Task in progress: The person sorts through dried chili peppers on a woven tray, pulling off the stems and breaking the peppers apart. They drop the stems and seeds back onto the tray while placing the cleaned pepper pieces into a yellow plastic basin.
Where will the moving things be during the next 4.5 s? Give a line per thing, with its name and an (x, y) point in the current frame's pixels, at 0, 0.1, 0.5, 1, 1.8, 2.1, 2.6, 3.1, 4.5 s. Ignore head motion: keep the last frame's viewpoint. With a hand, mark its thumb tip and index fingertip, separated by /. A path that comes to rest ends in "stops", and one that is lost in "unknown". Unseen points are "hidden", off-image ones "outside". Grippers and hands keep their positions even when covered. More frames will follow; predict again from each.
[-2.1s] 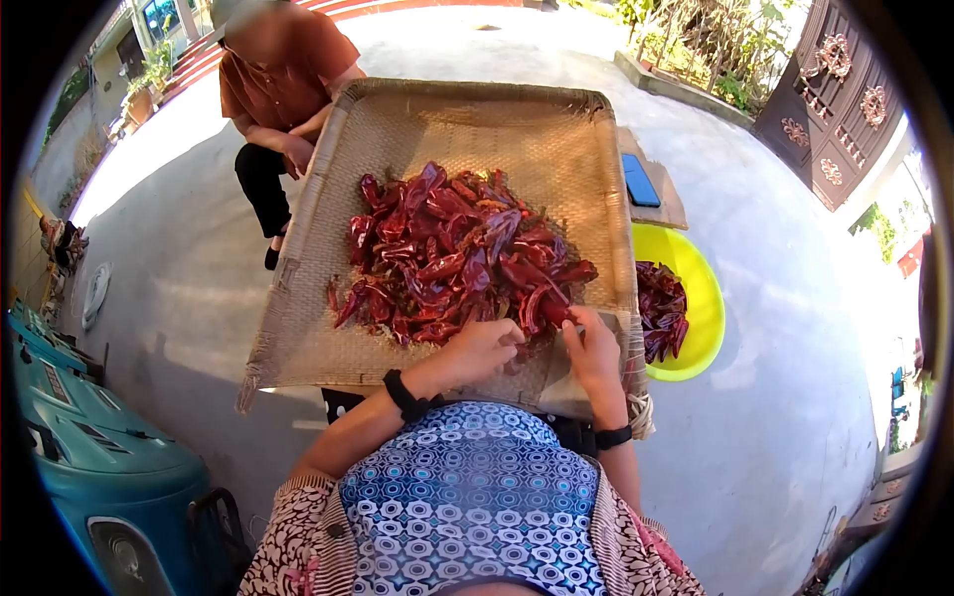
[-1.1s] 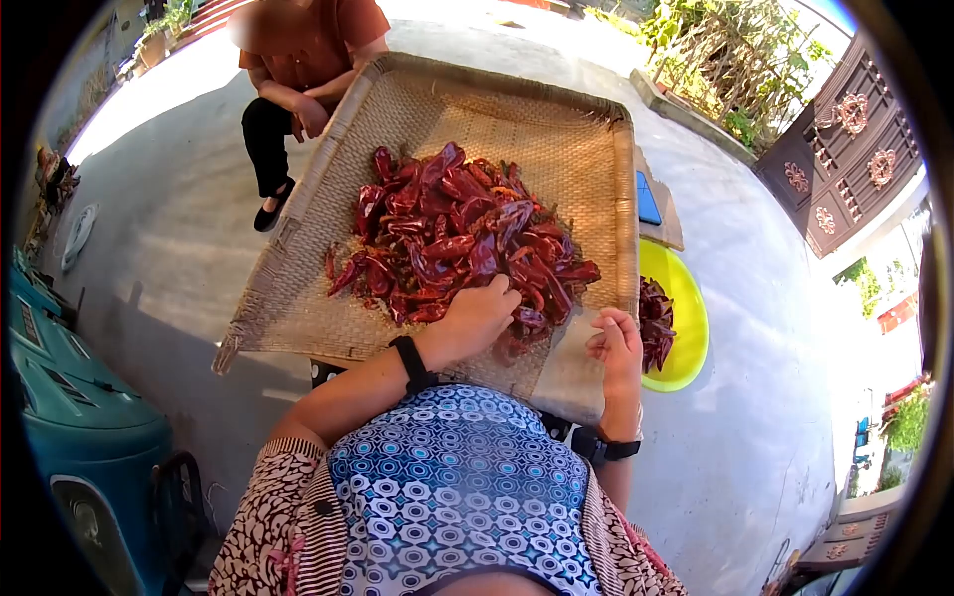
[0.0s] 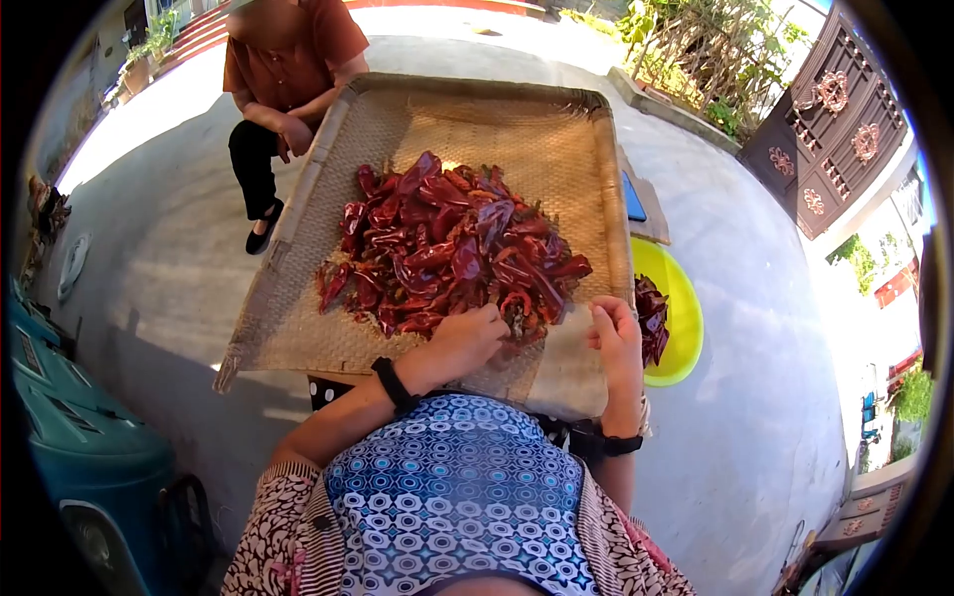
left hand: (498, 344)/(504, 333) (499, 345)/(504, 338) (498, 343)/(509, 329) (508, 361)/(527, 334) (489, 321)/(495, 306) (496, 328)/(499, 305) (469, 278)/(473, 258) (481, 331)/(483, 322) (420, 285)/(406, 269)
right hand: (600, 308)/(597, 301) (567, 315)/(568, 303) (561, 314)/(570, 311) (533, 344)/(537, 338) (540, 322)/(544, 301) (538, 334)/(534, 331) (594, 314)/(587, 307) (513, 347)/(509, 348) (569, 310)/(549, 322)

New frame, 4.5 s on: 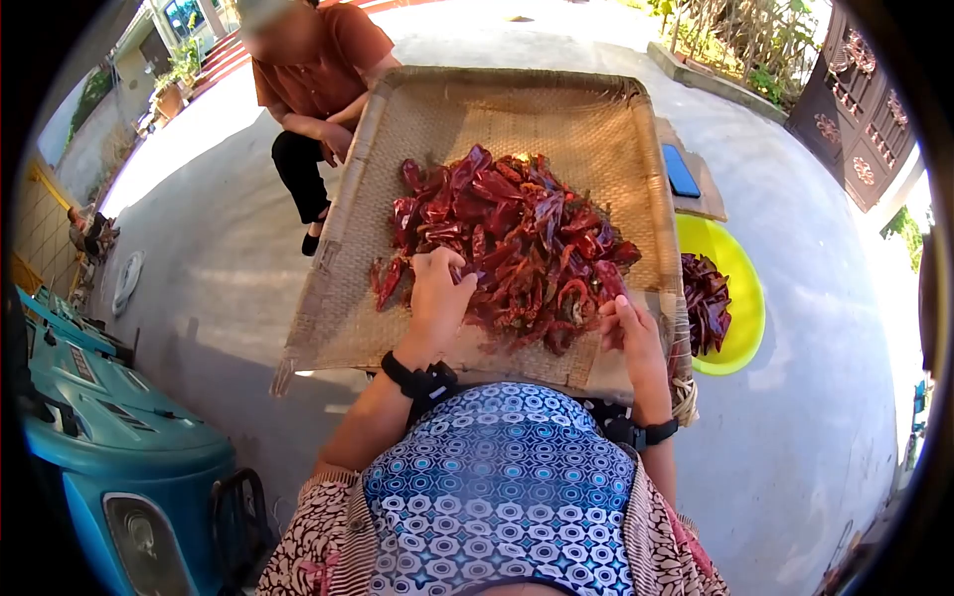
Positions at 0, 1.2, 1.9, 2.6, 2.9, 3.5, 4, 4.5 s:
dried red chili pepper: (456, 273) (626, 270) hidden hidden hidden hidden hidden hidden
dried red chili pepper: (389, 280) hidden hidden (521, 322) (546, 323) hidden hidden hidden
left hand: (473, 278)/(458, 264) (442, 275)/(433, 260) (388, 283)/(387, 275) (499, 326)/(506, 308) (516, 315)/(519, 290) (494, 285)/(489, 275) (488, 284)/(478, 272) (430, 294)/(411, 275)
right hand: (623, 298)/(603, 311) (635, 292)/(626, 292) (588, 312)/(579, 306) (552, 329)/(545, 322) (580, 313)/(571, 313) (595, 308)/(587, 293) (571, 313)/(568, 318) (635, 301)/(627, 292)

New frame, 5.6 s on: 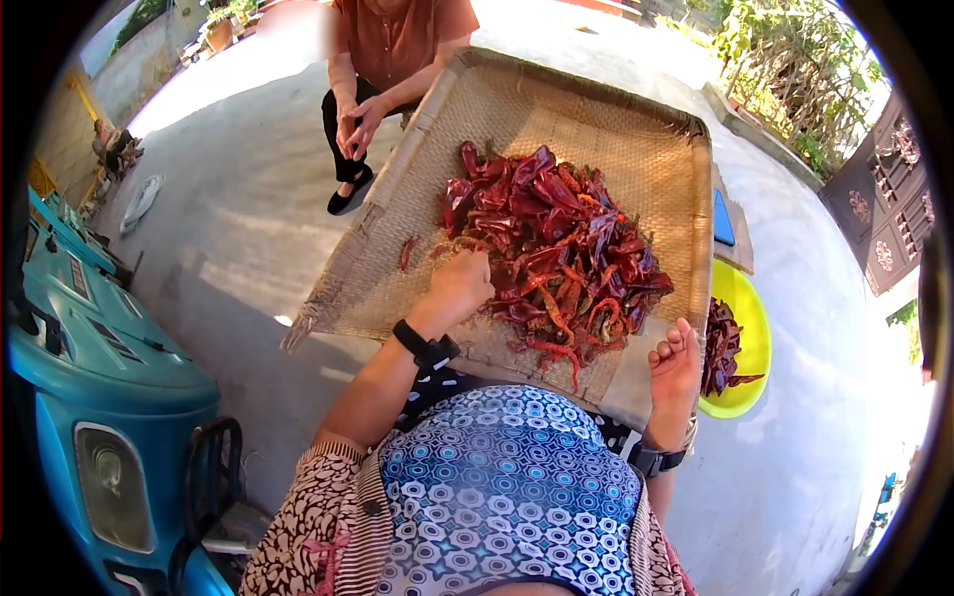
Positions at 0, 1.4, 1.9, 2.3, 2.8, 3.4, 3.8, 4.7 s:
left hand: (491, 292)/(481, 273) (490, 313)/(482, 291) (548, 320)/(537, 306) (546, 289)/(542, 293) (562, 326)/(562, 317) (516, 317)/(517, 305) (522, 290)/(520, 288) (532, 259)/(526, 246)
right hand: (693, 332)/(680, 321) (677, 330)/(665, 321) (593, 325)/(589, 318) (595, 333)/(589, 333) (604, 326)/(598, 316) (598, 346)/(598, 350) (615, 335)/(623, 328) (583, 384)/(581, 363)

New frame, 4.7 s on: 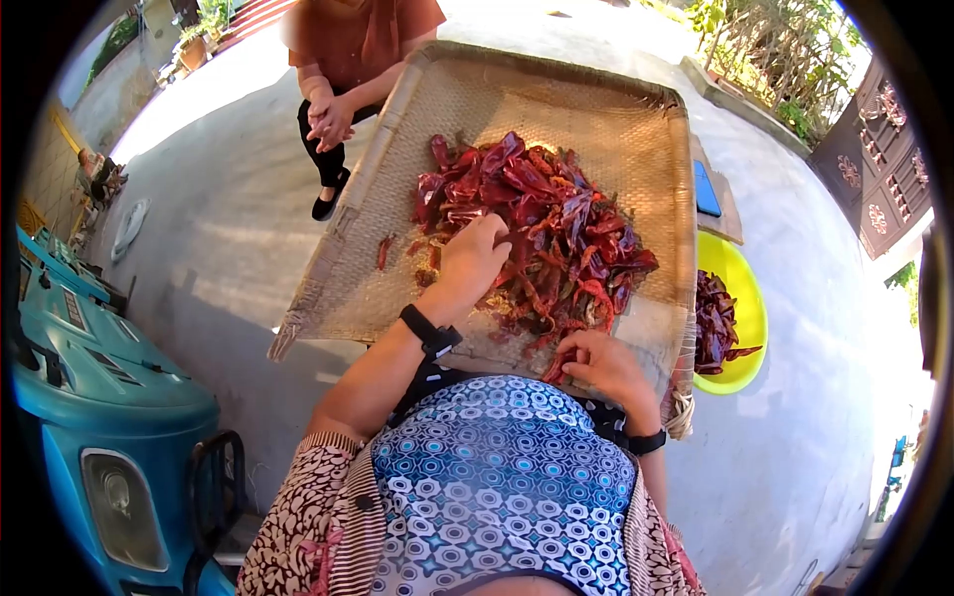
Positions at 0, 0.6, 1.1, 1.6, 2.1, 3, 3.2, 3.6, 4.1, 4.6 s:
dried red chili pepper: (558, 365) (668, 277) hidden hidden hidden hidden hidden hidden hidden hidden
dried red chili pepper: (516, 246) (524, 259) (580, 325) hidden hidden hidden hidden hidden hidden hidden
dried red chili pepper: hidden hidden hidden (533, 224) (565, 294) hidden hidden hidden hidden hidden
dried red chili pepper: hidden hidden hidden hidden hidden (521, 176) (538, 205) (579, 300) (747, 303) hidden
dried red chili pepper: hidden hidden hidden hidden hidden hidden hidden (547, 246) (550, 251) (571, 321)
left hand: (506, 247)/(499, 235) (515, 273)/(518, 257) (557, 317)/(560, 304) (536, 247)/(536, 213) (558, 298)/(570, 276) (500, 180)/(494, 166) (506, 209)/(511, 193) (542, 302)/(551, 295) (529, 265)/(523, 245) (551, 319)/(549, 307)
right hand: (569, 369)/(565, 349) (670, 295)/(682, 287) (592, 326)/(589, 319) (696, 310)/(685, 300) (589, 309)/(583, 309) (697, 307)/(683, 292) (644, 304)/(639, 287) (582, 313)/(583, 293) (719, 312)/(702, 295) (598, 322)/(591, 316)

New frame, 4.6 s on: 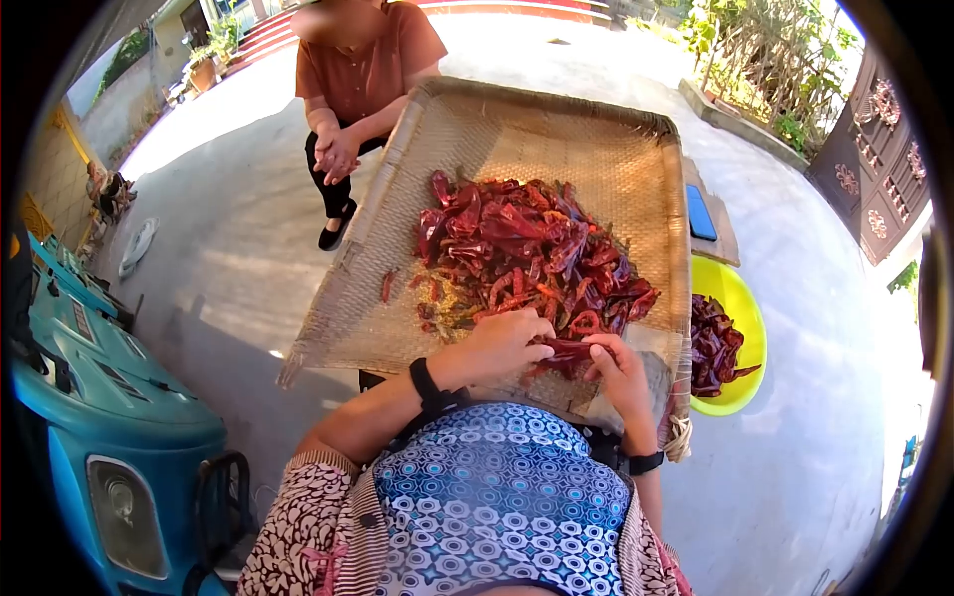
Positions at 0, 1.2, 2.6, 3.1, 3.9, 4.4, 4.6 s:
dried red chili pepper: hidden hidden hidden (488, 257) (721, 318) hidden hidden
dried red chili pepper: hidden hidden hidden hidden hidden (546, 344) (577, 331)
left hand: (547, 348)/(546, 337) (540, 305)/(540, 289) (456, 244)/(444, 221) (471, 270)/(461, 256) (470, 295)/(471, 277) (533, 340)/(537, 333) (498, 298)/(494, 280)
right hand: (593, 350)/(586, 344) (562, 343)/(555, 339) (702, 325)/(689, 313) (607, 330)/(598, 322) (712, 331)/(698, 317) (566, 336)/(558, 345) (609, 325)/(597, 335)

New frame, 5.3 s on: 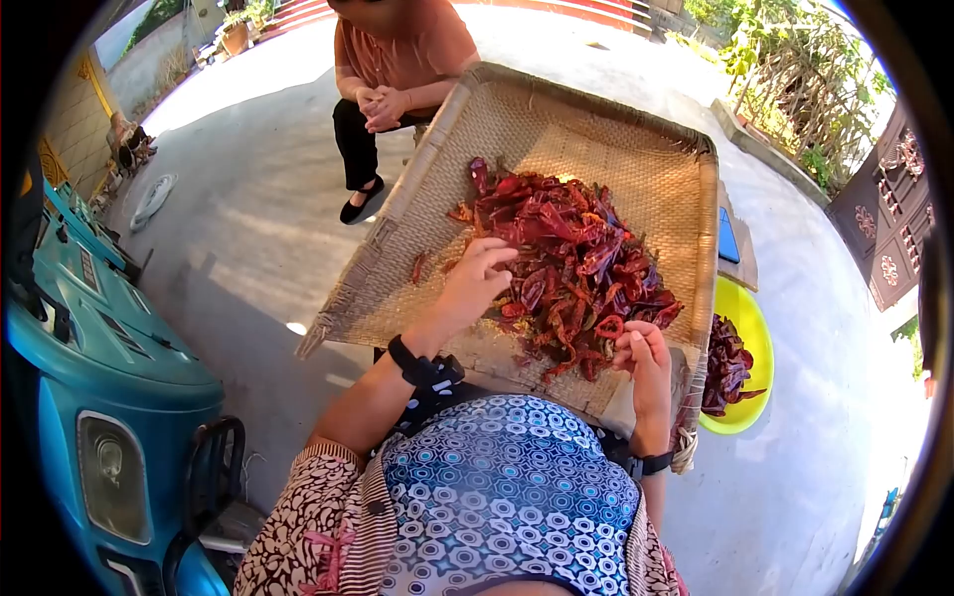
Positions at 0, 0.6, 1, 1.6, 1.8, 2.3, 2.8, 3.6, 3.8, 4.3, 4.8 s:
dried red chili pepper: hidden hidden hidden (574, 347) (633, 334) hidden hidden hidden hidden hidden hidden
dried red chili pepper: hidden hidden hidden hidden hidden (507, 264) (572, 330) hidden hidden hidden hidden
dried red chili pepper: hidden hidden hidden hidden hidden hidden hidden (538, 298) (557, 303) (587, 310) hidden
left hand: (510, 278)/(516, 257) (488, 266)/(481, 246) (454, 254)/(451, 252) (563, 345)/(559, 339) (514, 283)/(518, 273) (489, 247)/(488, 244) (541, 313)/(536, 302) (532, 309)/(531, 294) (542, 313)/(541, 304) (516, 286)/(517, 279) (537, 323)/(541, 311)
right hand: (636, 334)/(629, 325) (648, 341)/(646, 340) (712, 351)/(703, 339) (585, 348)/(578, 346) (646, 335)/(637, 334) (662, 334)/(656, 322) (592, 337)/(582, 338) (590, 330)/(588, 316) (573, 332)/(581, 293) (584, 324)/(592, 308) (608, 325)/(599, 325)

